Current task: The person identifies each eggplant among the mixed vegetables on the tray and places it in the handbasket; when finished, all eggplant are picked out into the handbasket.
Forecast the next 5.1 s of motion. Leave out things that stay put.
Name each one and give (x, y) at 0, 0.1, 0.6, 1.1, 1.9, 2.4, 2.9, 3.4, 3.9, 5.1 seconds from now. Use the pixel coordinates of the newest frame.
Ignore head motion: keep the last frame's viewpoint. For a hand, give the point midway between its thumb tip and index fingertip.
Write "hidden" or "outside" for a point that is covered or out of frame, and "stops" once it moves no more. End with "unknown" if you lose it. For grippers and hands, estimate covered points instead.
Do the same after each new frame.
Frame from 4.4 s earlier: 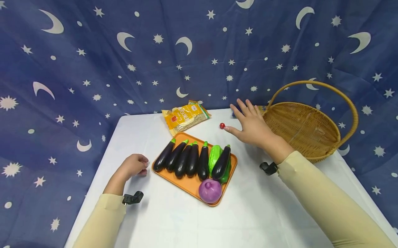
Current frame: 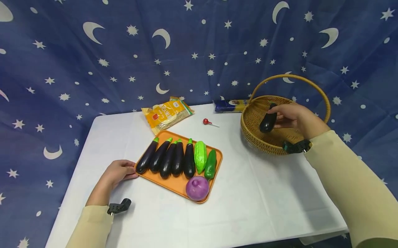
dark purple eggplant: (269, 119) (272, 119) (278, 124) (264, 128) stops
right hand: (269, 111) (270, 112) (276, 119) (277, 123) (262, 106) (239, 105) (211, 116) (190, 131) (183, 140) (184, 148)

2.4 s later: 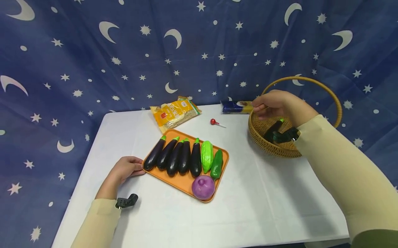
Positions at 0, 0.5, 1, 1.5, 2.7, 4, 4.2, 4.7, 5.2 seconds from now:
dark purple eggplant: (196, 159) (196, 159) (196, 159) (196, 159) (196, 160) (208, 130) (216, 126) (241, 119) (266, 118)
right hand: (249, 106) (220, 116) (199, 130) (191, 139) (191, 148) (208, 119) (216, 115) (242, 108) (269, 107)

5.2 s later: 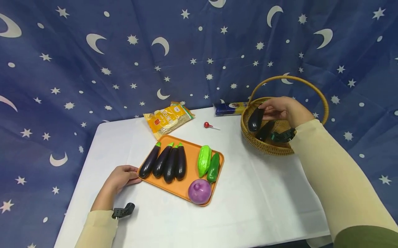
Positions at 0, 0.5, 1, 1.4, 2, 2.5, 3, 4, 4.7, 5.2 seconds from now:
dark purple eggplant: (256, 118) (269, 130) (274, 135) stops
dark purple eggplant: (180, 163) (180, 163) (180, 163) (180, 163) (180, 163) (180, 163) (180, 163) (180, 164) (184, 152) (196, 137)
right hand: (258, 107) (273, 119) (274, 123) (257, 110) (215, 119) (191, 136) (180, 150) (177, 154) (184, 143) (197, 128)

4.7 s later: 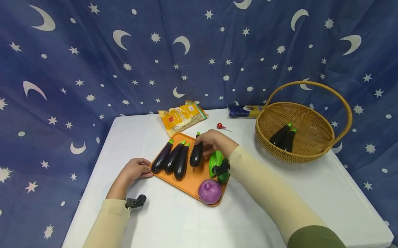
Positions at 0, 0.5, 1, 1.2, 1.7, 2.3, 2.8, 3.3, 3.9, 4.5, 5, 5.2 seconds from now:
dark purple eggplant: (197, 151) (210, 137) (235, 126) (248, 124) (278, 121) (292, 135) (288, 137) stops
right hand: (198, 142) (212, 128) (236, 116) (251, 114) (281, 112) (293, 125) (295, 129) (292, 119) (274, 109) (241, 112) (216, 122) (207, 128)

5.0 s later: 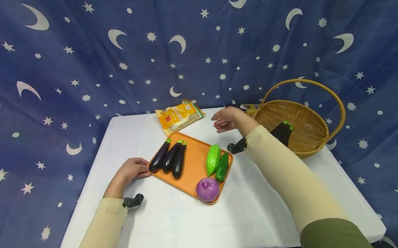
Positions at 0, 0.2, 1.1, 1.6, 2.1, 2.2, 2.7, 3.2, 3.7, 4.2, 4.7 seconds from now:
dark purple eggplant: (179, 161) (179, 161) (179, 161) (179, 164) (185, 156) (187, 151) (207, 130) (227, 120) (251, 116) (277, 118) (289, 130)
right hand: (213, 120) (205, 127) (180, 150) (178, 154) (184, 146) (186, 142) (207, 120) (228, 110) (252, 106) (277, 109) (289, 121)

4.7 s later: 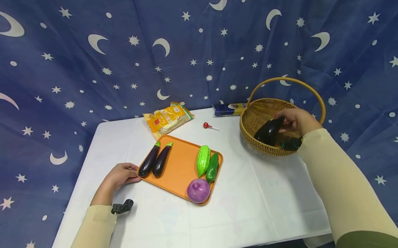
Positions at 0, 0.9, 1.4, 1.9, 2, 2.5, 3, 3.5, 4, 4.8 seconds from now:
dark purple eggplant: (274, 128) (279, 141) stops
dark purple eggplant: (161, 161) (161, 161) (161, 161) (161, 161) (161, 161) (161, 161) (161, 161) (160, 164) (163, 164) (187, 136)
right hand: (274, 119) (278, 124) (247, 113) (220, 115) (216, 117) (190, 129) (172, 141) (160, 153) (160, 155) (184, 129)

